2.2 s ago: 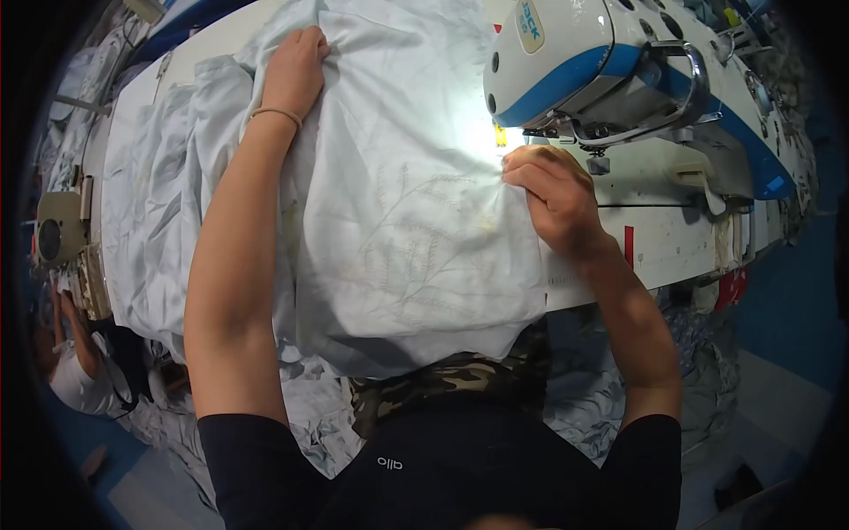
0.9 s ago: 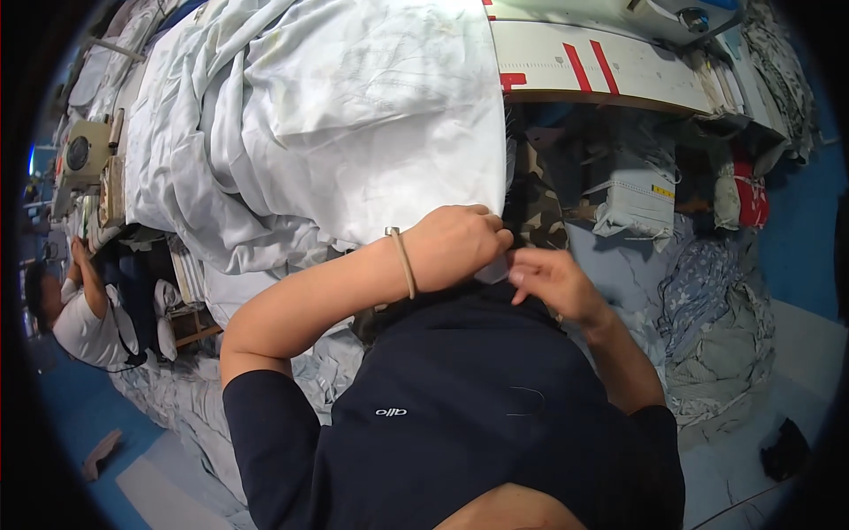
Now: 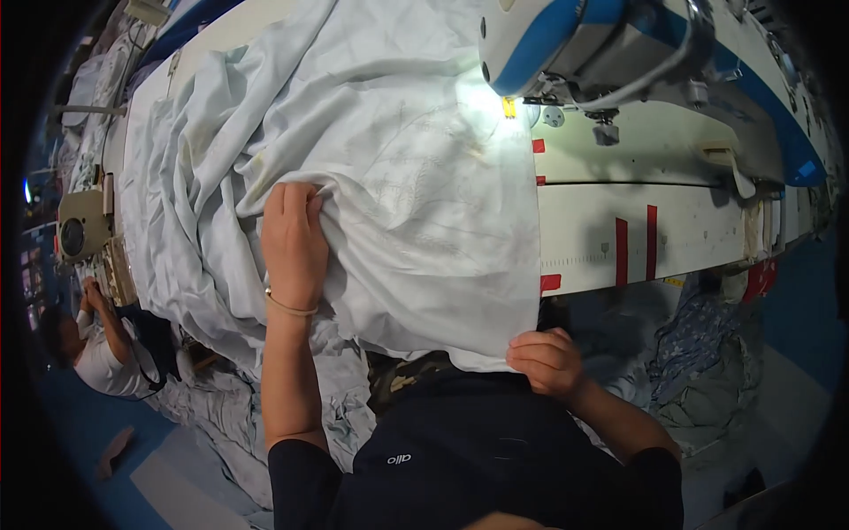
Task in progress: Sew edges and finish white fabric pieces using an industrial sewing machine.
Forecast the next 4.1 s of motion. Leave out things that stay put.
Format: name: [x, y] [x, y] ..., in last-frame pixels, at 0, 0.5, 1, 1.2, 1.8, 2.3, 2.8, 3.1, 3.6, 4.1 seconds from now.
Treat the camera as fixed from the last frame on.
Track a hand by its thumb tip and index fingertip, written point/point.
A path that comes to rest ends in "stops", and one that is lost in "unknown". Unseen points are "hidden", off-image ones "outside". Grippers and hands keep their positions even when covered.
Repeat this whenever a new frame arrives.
white and pale blue floral fabric cover: [365, 192] [380, 179] [364, 168] [367, 165] [316, 258] [333, 225] [319, 326] [348, 345] [356, 307] [363, 192]
left hand: [316, 202]/[312, 197] [323, 100]/[316, 96] [321, 41]/[317, 35] [317, 29]/[312, 25] [232, 260]/[222, 255] [210, 179]/[203, 170] [408, 412]/[424, 409] [475, 425]/[509, 416] [472, 393]/[489, 390] [324, 218]/[320, 213]
right hand: [520, 359]/[513, 363] [538, 295]/[527, 298] [545, 196]/[525, 200] [541, 164]/[521, 167] [466, 325]/[466, 283] [510, 406]/[502, 385] [454, 355]/[449, 344] [487, 403]/[484, 394] [517, 366]/[510, 368] [521, 359]/[516, 362]

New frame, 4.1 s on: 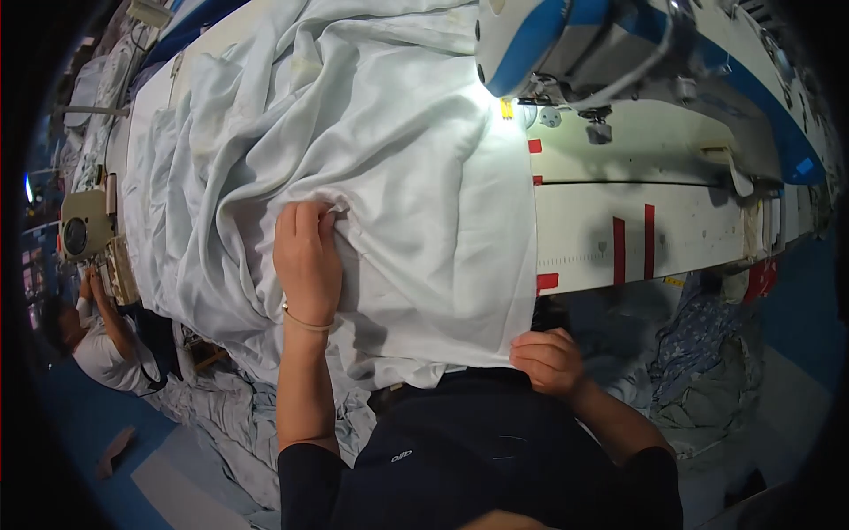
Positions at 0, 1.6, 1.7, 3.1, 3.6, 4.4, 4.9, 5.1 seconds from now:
white and pale blue floral fabric cover: [365, 192] [342, 250] [339, 251] [382, 333] [375, 330] [357, 186] [379, 192] [380, 191]
left hand: [326, 218]/[322, 213] [276, 274]/[258, 265] [266, 263]/[252, 256] [412, 360]/[428, 349] [501, 390]/[507, 385] [323, 180]/[317, 176] [318, 90]/[312, 87] [313, 62]/[306, 59]
right hand: [521, 358]/[515, 361] [500, 320]/[512, 279] [486, 328]/[491, 283] [490, 406]/[489, 391] [533, 371]/[530, 368] [534, 346]/[525, 349] [544, 272]/[534, 271] [540, 228]/[531, 228]

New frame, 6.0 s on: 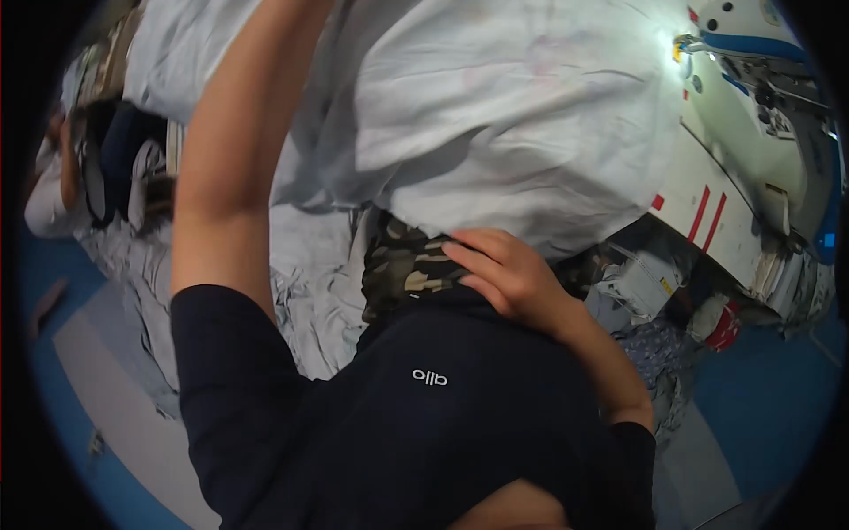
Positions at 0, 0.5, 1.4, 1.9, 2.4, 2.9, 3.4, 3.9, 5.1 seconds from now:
white and pale blue floral fabric cover: [451, 113] [357, 149] [392, 253] [421, 142] [402, 207] [401, 203] [367, 193] [423, 160] [404, 162]
left hand: outside [364, 248]/[361, 232] [125, 236]/[124, 211] [353, 263]/[365, 255] [252, 222]/[255, 206] [261, 110]/[284, 90] [356, 309]/[358, 293] [324, 180]/[287, 175] [335, 249]/[316, 231]
right hand: [471, 275]/[455, 244] [372, 182]/[368, 170] [759, 261]/[767, 240] [475, 219]/[470, 206] [512, 401]/[488, 348] [623, 255]/[624, 245] [447, 245]/[420, 231] [713, 299]/[705, 229] [583, 172]/[559, 169]

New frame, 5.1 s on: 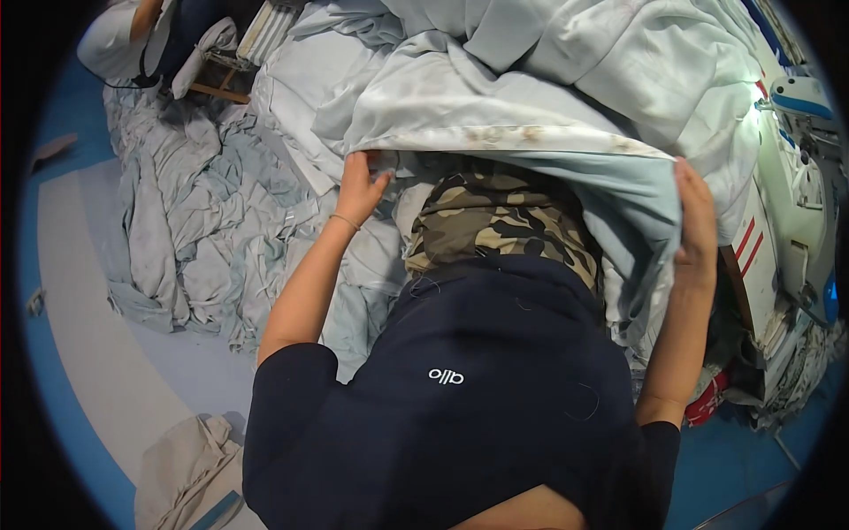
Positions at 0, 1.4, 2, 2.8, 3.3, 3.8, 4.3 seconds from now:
white and pale blue floral fabric cover: [517, 106] [619, 125] [598, 136] [577, 128] [531, 103] [580, 138] [654, 170]
right hand: [673, 166]/[653, 159] [630, 275]/[648, 253] [655, 260]/[654, 261] [655, 276]/[658, 282] [629, 253]/[638, 252] [615, 241]/[615, 240] [626, 284]/[641, 260]

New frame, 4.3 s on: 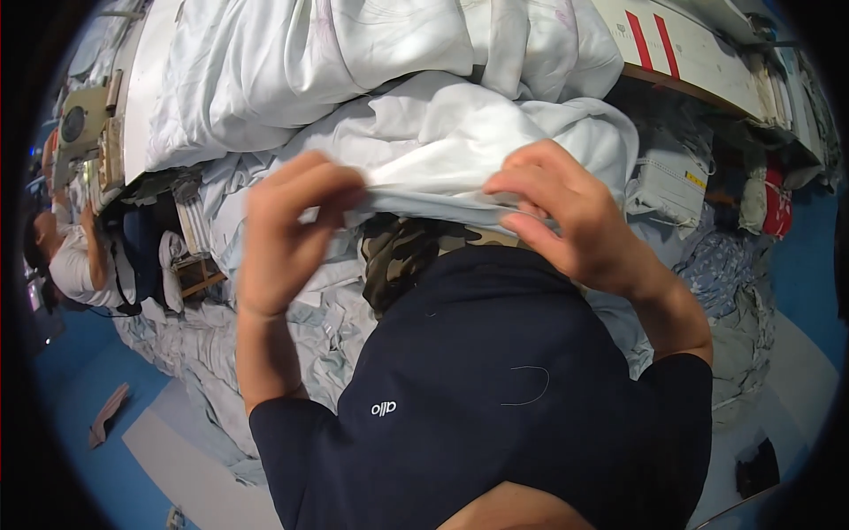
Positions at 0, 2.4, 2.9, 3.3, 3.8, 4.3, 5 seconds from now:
white and pale blue floral fabric cover: [424, 113] [437, 81] [379, 125] [358, 125] [373, 144] [373, 146] [384, 131]
right hand: [513, 222]/[495, 195] [713, 227]/[701, 189] [560, 155]/[549, 127] [512, 191]/[498, 180] [496, 205]/[499, 201] [492, 207]/[494, 198] [485, 173]/[485, 168]

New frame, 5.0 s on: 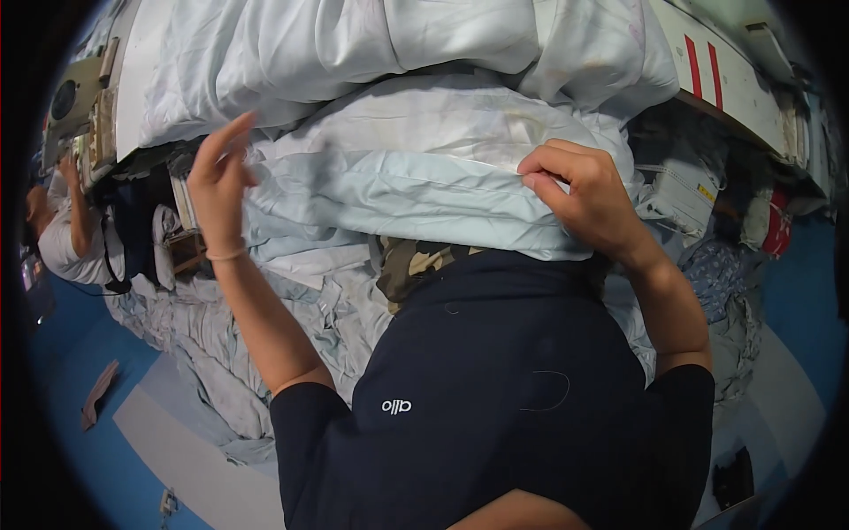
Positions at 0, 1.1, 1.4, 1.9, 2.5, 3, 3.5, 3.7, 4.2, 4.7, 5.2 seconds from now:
white and pale blue floral fabric cover: [424, 119] [511, 133] [509, 116] [492, 107] [470, 97] [466, 82] [438, 70] [379, 82] [321, 121] [294, 205] [381, 55]
left hand: [253, 147]/[260, 127] [254, 322]/[254, 305] [199, 277]/[210, 278] [185, 226]/[191, 229] [210, 193]/[215, 192] [610, 188]/[631, 146] [131, 147]/[135, 128] [61, 365]/[55, 360] [147, 481]/[141, 474] [140, 467]/[138, 467] [313, 87]/[334, 70]
right hand: [531, 178]/[531, 174] [633, 187]/[634, 183] [636, 184]/[641, 179] [625, 179]/[630, 173] [632, 171]/[649, 155] [629, 172]/[654, 143] [633, 396]/[644, 380] outside [476, 27]/outside outside [680, 116]/[680, 102]

